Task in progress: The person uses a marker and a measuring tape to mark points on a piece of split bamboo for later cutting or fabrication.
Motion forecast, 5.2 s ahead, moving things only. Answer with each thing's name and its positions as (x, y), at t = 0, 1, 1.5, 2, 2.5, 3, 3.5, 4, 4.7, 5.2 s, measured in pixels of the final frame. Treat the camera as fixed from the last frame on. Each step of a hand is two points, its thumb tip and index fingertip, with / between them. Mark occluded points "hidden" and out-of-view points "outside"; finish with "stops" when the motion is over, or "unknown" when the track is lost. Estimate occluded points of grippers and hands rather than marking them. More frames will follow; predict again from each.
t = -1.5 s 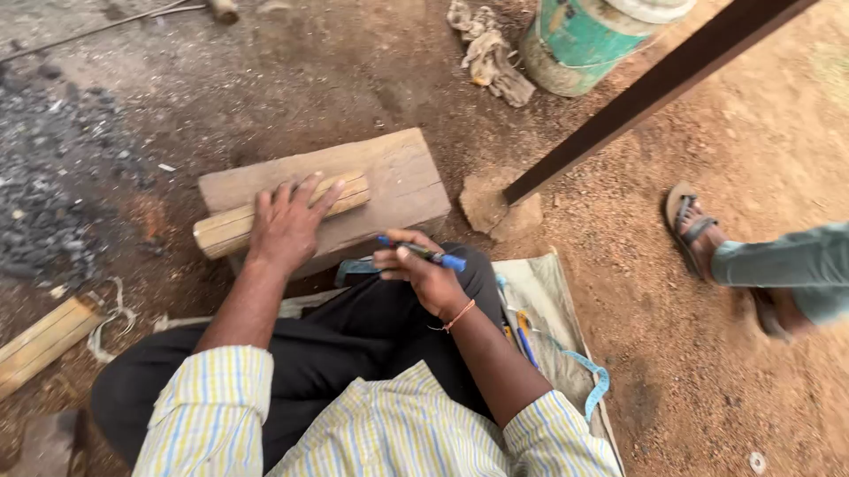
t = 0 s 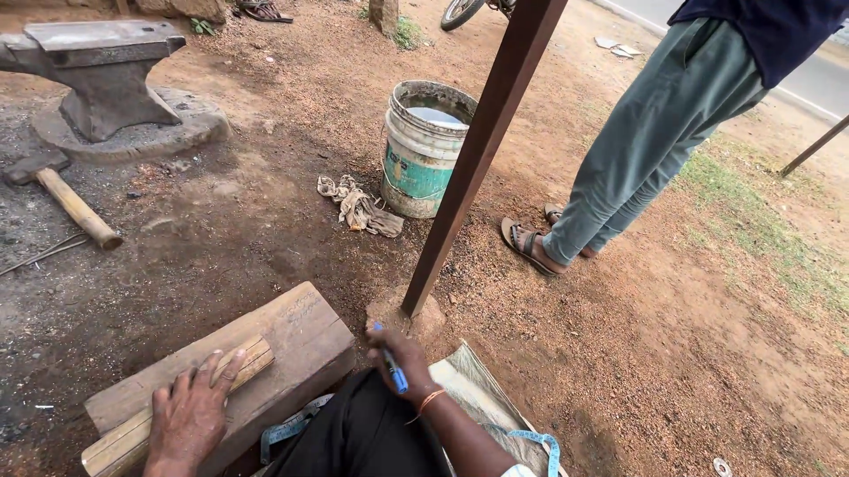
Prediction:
blue and black marker: (390, 360) (407, 353) (366, 351) (343, 347) (333, 359) (329, 357) (328, 360) (326, 359) (326, 365) (319, 365)
lined bamboo piece: (179, 411) (174, 414) (197, 420) (222, 401) stops
left hand: (208, 402)/(239, 353) (207, 406)/(235, 363) (243, 413)/(253, 366) (256, 394)/(273, 359) stops
right hand: (371, 351)/(370, 335) (396, 341)/(398, 328) (343, 357)/(341, 348) (314, 356)/(315, 344) (301, 357)/(309, 348) (297, 356)/(305, 348) (295, 357)/(300, 350) (296, 359)/(300, 353) (292, 363)/(298, 354) (286, 363)/(290, 356)

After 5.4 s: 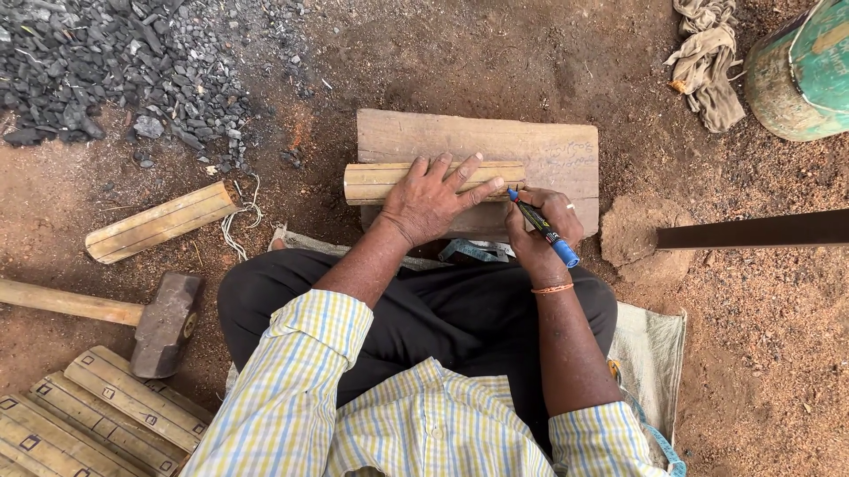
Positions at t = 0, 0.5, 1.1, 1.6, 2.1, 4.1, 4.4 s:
blue and black marker: (543, 228) (543, 227) (541, 234) (539, 235) (546, 233) hidden (690, 357)
left hand: (463, 201)/(502, 182) (463, 202)/(502, 182) (460, 201)/(500, 182) (463, 199)/(501, 182) (462, 200)/(500, 182) (458, 192)/(496, 164) (450, 192)/(489, 165)
right hand: (513, 201)/(523, 199) (513, 200)/(522, 197) (514, 206)/(529, 203) (511, 204)/(526, 205) (520, 203)/(534, 203) outside (678, 328)/(688, 301)

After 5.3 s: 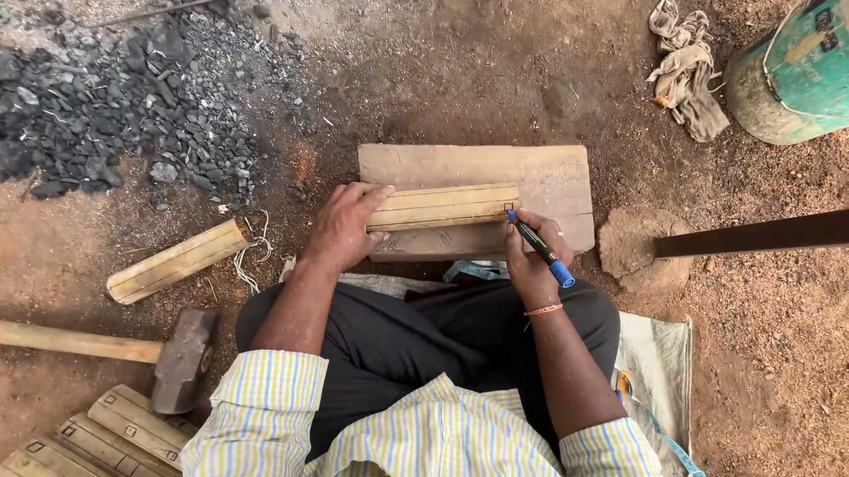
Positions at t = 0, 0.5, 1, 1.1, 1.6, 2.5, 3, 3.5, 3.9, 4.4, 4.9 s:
blue and black marker: (540, 246) (547, 242) (538, 243) (538, 243) (547, 242) (575, 252) (450, 240) (440, 234) (442, 233) (448, 229) (450, 226)
lined bamboo piece: (430, 208) (432, 206) (432, 208) (432, 209) (434, 208) (461, 203) (485, 204) stops
left hand: (388, 242)/(389, 188) (387, 240)/(390, 188) (387, 240)/(390, 189) (386, 240)/(391, 190) (388, 241)/(392, 190) (420, 238)/(414, 180) (428, 232)/(428, 183) (432, 231)/(433, 183) stops
right hand: (512, 224)/(521, 215) (517, 221)/(525, 210) (511, 218)/(519, 208) (512, 217)/(520, 208) (520, 217)/(528, 206) (538, 227)/(550, 216) (418, 228)/(418, 217) (411, 223)/(408, 212) (411, 223)/(410, 214) (414, 219)/(413, 208) (416, 217)/(416, 206)

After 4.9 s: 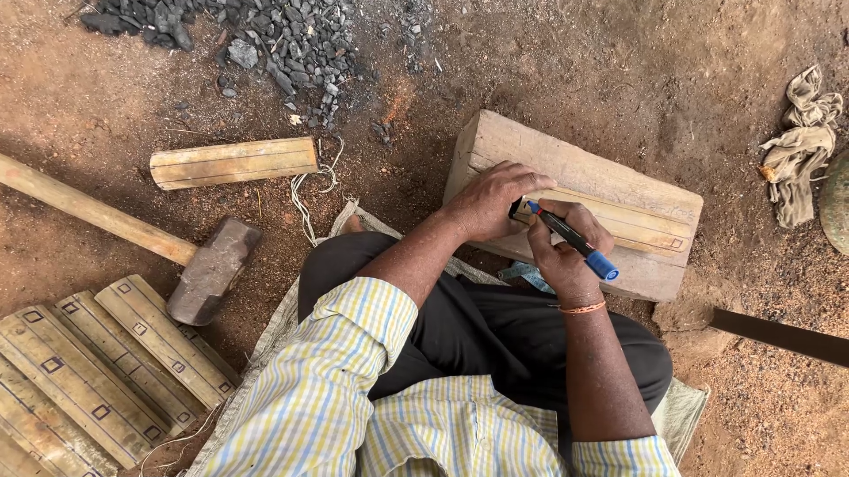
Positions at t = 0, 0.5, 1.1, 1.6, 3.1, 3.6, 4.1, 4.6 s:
blue and black marker: (573, 240) (573, 240) (599, 240) (569, 239) (581, 242) (580, 247) (573, 245) (567, 250)
right hand: (536, 216)/(544, 206) (538, 215)/(545, 207) (550, 217)/(561, 210) (531, 217)/(540, 206) (540, 218)/(549, 208) (544, 225)/(547, 219) (533, 221)/(543, 212) (531, 228)/(540, 220)

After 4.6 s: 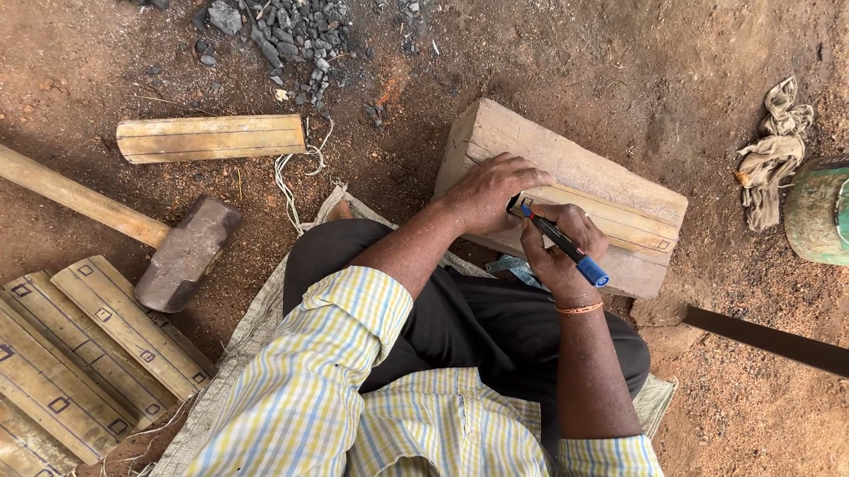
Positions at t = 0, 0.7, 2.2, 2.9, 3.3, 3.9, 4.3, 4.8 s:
blue and black marker: (564, 244) (572, 253) (612, 312) (613, 278) (642, 275) (564, 257) (592, 244) (573, 239)
lined bamboo piece: (592, 221) (593, 224) (553, 207) (553, 210) (553, 210) (556, 216) stops
left hand: (522, 226)/(552, 179) (524, 227)/(553, 180) (495, 209)/(506, 163) (495, 213)/(507, 166) (495, 211)/(507, 168) (499, 216)/(511, 171) (495, 221)/(509, 178) (492, 227)/(507, 183)
right hand: (529, 220)/(539, 212) (544, 222)/(552, 217) (601, 269)/(611, 259) (589, 245)/(600, 242) (599, 242)/(611, 239) (539, 233)/(548, 225) (551, 223)/(562, 217) (540, 226)/(546, 214)

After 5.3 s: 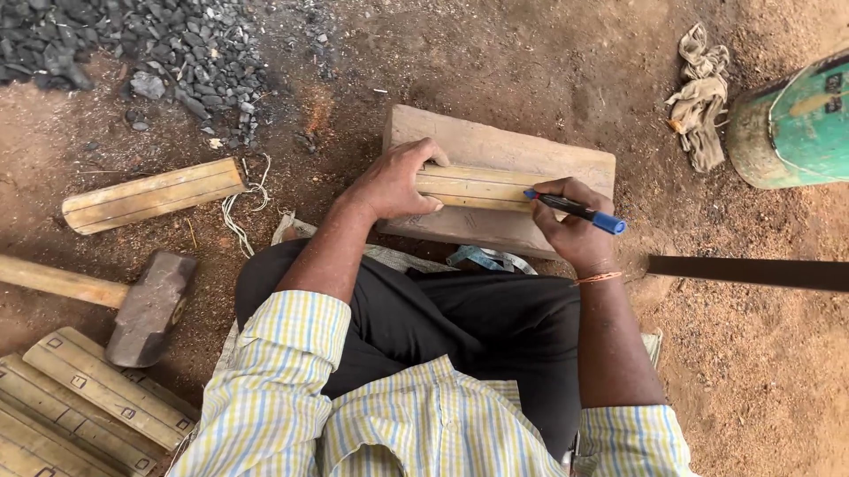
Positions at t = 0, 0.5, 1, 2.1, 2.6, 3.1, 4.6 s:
blue and black marker: (574, 211) (571, 216) (706, 277) (573, 220) (649, 230) (513, 217) (638, 235)
lined bamboo piece: (494, 188) (495, 191) (490, 194) (493, 192) (496, 197) (501, 204) (493, 195)
right hand: (538, 203)/(539, 191) (538, 205)/(540, 195) (606, 264)/(602, 244) (542, 210)/(543, 198) (584, 202)/(589, 199) (481, 211)/(481, 197) (620, 203)/(629, 191)

